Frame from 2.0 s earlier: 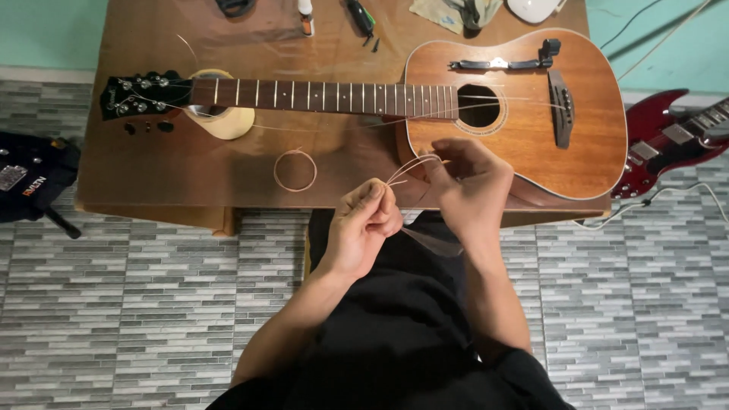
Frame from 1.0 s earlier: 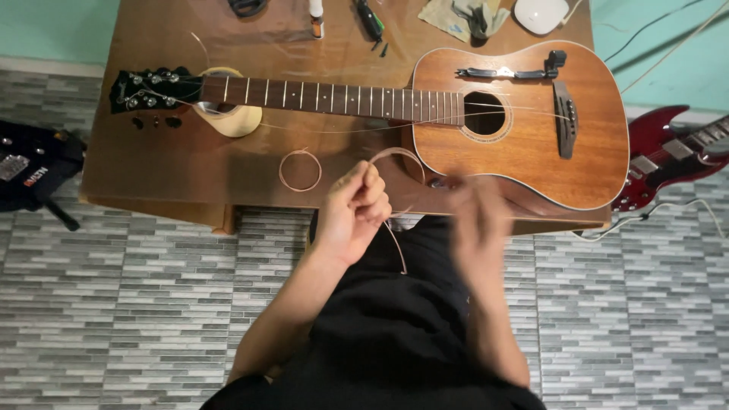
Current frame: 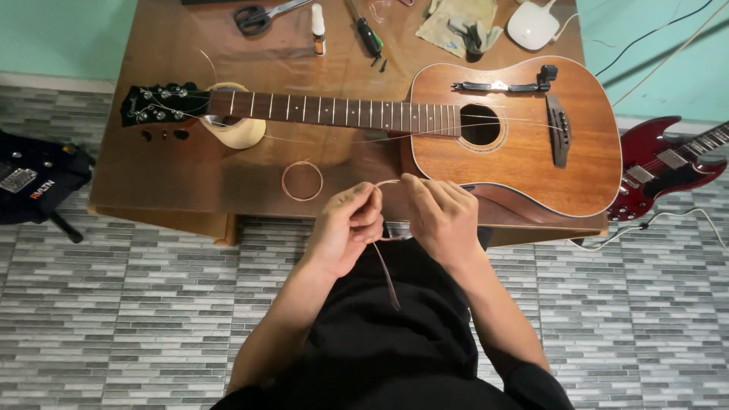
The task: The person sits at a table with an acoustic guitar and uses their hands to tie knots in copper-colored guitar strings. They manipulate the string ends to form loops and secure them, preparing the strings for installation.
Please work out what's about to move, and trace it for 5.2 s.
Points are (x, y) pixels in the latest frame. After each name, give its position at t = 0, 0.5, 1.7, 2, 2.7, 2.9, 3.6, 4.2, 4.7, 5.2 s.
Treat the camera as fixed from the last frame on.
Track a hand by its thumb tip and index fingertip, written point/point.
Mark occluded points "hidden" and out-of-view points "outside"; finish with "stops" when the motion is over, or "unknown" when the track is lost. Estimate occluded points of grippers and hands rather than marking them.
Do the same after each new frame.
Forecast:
coiled copper guitar string: (401, 208) (398, 217) (379, 192) (381, 196) (390, 200) (389, 200) (394, 232) (398, 236) (401, 248) (400, 253)
left hand: (369, 186)/(375, 205) (387, 191)/(395, 205) (344, 183)/(361, 194) (347, 186)/(359, 196) (357, 189)/(370, 202) (358, 190)/(371, 203) (389, 210)/(392, 234) (374, 175)/(393, 190) (382, 238)/(396, 256) (384, 254)/(388, 264)
right hand: (412, 187)/(403, 180) (402, 193)/(399, 182) (410, 197)/(396, 195) (422, 204)/(430, 185) (422, 199)/(423, 193) (415, 198)/(418, 192) (406, 214)/(401, 215) (412, 210)/(407, 205) (410, 221)/(405, 224) (407, 224)/(404, 228)

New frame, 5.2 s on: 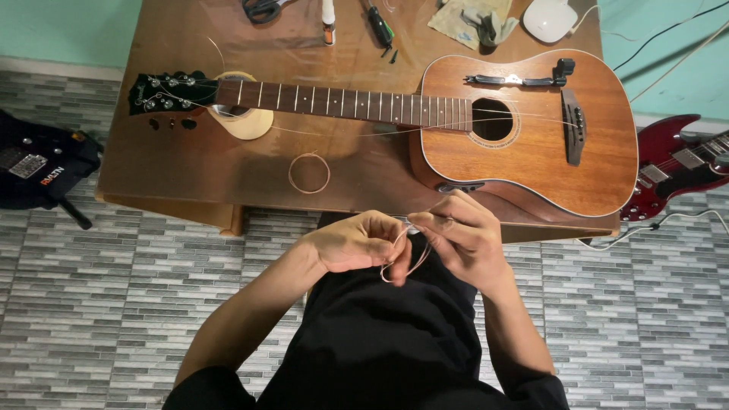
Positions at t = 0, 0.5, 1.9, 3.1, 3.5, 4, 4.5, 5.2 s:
coiled copper guitar string: (407, 249) (392, 225) (389, 237) (400, 256) (401, 253) (393, 239) (399, 250) (391, 250)
left hand: (391, 251)/(394, 261) (390, 208)/(377, 201) (391, 217)/(390, 222) (376, 211)/(396, 235) (391, 235)/(400, 245) (380, 228)/(383, 193) (392, 242)/(395, 241) (383, 222)/(390, 216)
right hand: (416, 221)/(412, 225) (415, 210)/(410, 210) (401, 228)/(402, 226) (407, 228)/(411, 225) (412, 230)/(414, 229) (410, 219)/(417, 221) (411, 234)/(414, 232) (411, 227)/(407, 229)

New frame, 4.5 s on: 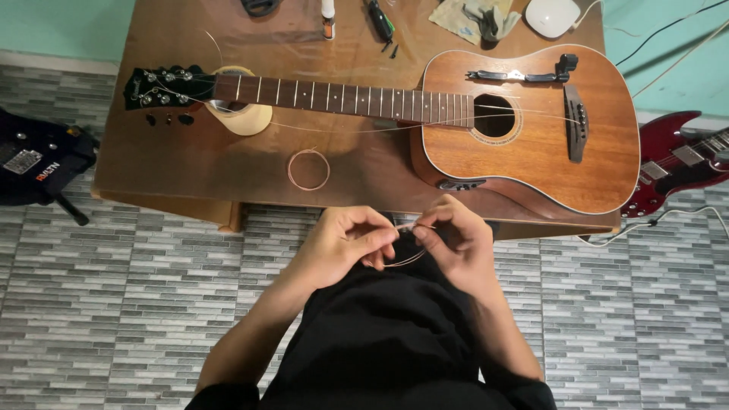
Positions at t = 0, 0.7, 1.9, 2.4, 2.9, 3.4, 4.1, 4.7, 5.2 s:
coiled copper guitar string: (401, 245) (392, 245) (399, 233) (397, 237) (402, 243) (390, 265) (388, 249) (390, 256) (394, 249)
left hand: (393, 237)/(397, 235) (385, 216)/(392, 210) (393, 228)/(405, 209) (389, 217)/(391, 204) (392, 229)/(401, 215) (393, 230)/(389, 248) (387, 224)/(389, 213) (405, 242)/(409, 239) (393, 215)/(401, 212)
right hand: (413, 228)/(416, 226) (413, 221)/(408, 224) (405, 232)/(405, 234) (419, 224)/(410, 218) (401, 231)/(404, 237) (406, 245)/(398, 240) (410, 231)/(409, 226) (415, 233)/(409, 225) (410, 227)/(403, 219)

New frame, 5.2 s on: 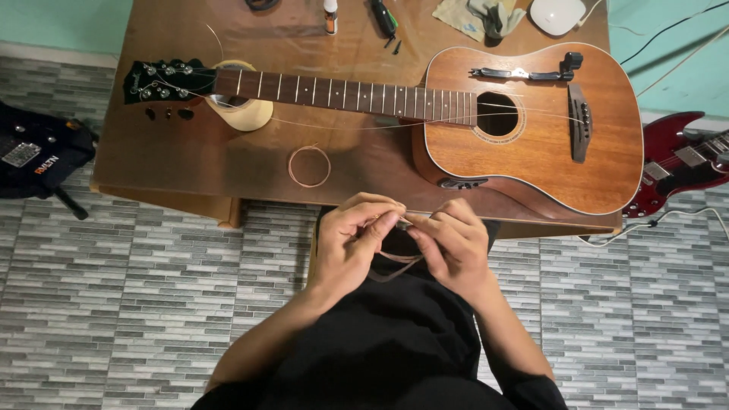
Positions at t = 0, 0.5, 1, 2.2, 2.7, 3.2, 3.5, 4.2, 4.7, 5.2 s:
coiled copper guitar string: (396, 248) (397, 243) (403, 245) (400, 227) (403, 243) (400, 235) (400, 241) (393, 240) (398, 232) (399, 237)
left hand: (395, 215)/(404, 211) (396, 220)/(403, 218) (399, 228)/(409, 224) (403, 203)/(387, 195) (392, 230)/(397, 214) (391, 224)/(392, 230) (398, 223)/(402, 216) (390, 218)/(390, 218) (395, 217)/(396, 204) (397, 218)/(398, 216)
right hand: (413, 227)/(405, 219) (411, 238)/(410, 237) (410, 236)/(408, 236) (411, 220)/(416, 223) (418, 216)/(414, 224) (412, 220)/(409, 226) (408, 218)/(407, 224) (401, 215)/(403, 226) (402, 198)/(403, 207) (405, 206)/(408, 217)

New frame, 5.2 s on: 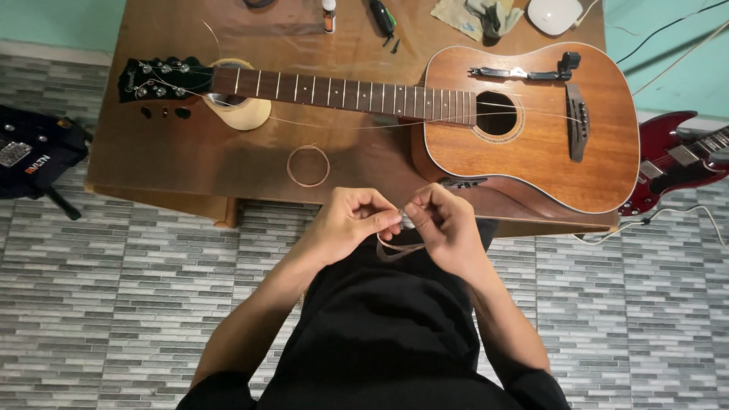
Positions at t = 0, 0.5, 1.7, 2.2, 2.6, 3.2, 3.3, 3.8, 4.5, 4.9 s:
coiled copper guitar string: (402, 236) (386, 187) (401, 218) (403, 215) (406, 214) (395, 232) (389, 235) (383, 257) (382, 264) (374, 276)
left hand: (400, 217)/(400, 215) (350, 174)/(366, 183) (393, 189)/(398, 205) (380, 187)/(384, 197) (403, 200)/(407, 177) (409, 200)/(419, 198) (405, 204)/(408, 199) (401, 225)/(398, 228) (400, 227)/(398, 236) (402, 245)/(395, 247)
right hand: (408, 205)/(411, 216) (406, 213)/(408, 196) (434, 199)/(442, 188) (416, 231)/(406, 224) (427, 210)/(414, 210) (431, 210)/(423, 199) (428, 209)/(419, 202) (440, 232)/(430, 238) (430, 244)/(426, 238) (424, 259)/(418, 267)

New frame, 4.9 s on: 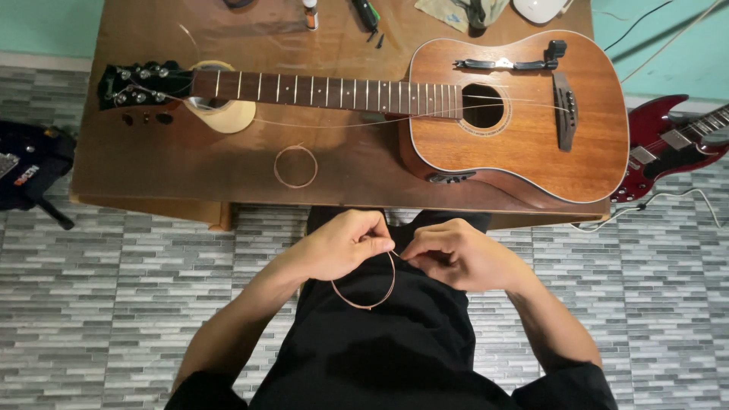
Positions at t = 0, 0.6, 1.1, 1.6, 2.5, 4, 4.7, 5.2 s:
coiled copper guitar string: (363, 277) (373, 257) (372, 255) (366, 264) (388, 246) (382, 231) (382, 224) (394, 232)
left hand: (391, 245)/(385, 247) (383, 214)/(383, 224) (385, 217)/(385, 225) (388, 228)/(384, 234) (396, 226)/(402, 221) (374, 205)/(390, 207) (382, 198)/(391, 197) (381, 209)/(388, 214)
right hand: (412, 258)/(406, 267) (422, 229)/(419, 228) (429, 231)/(426, 227) (419, 257)/(415, 265) (403, 243)/(394, 239) (410, 230)/(404, 202) (404, 217)/(402, 211) (418, 214)/(416, 200)

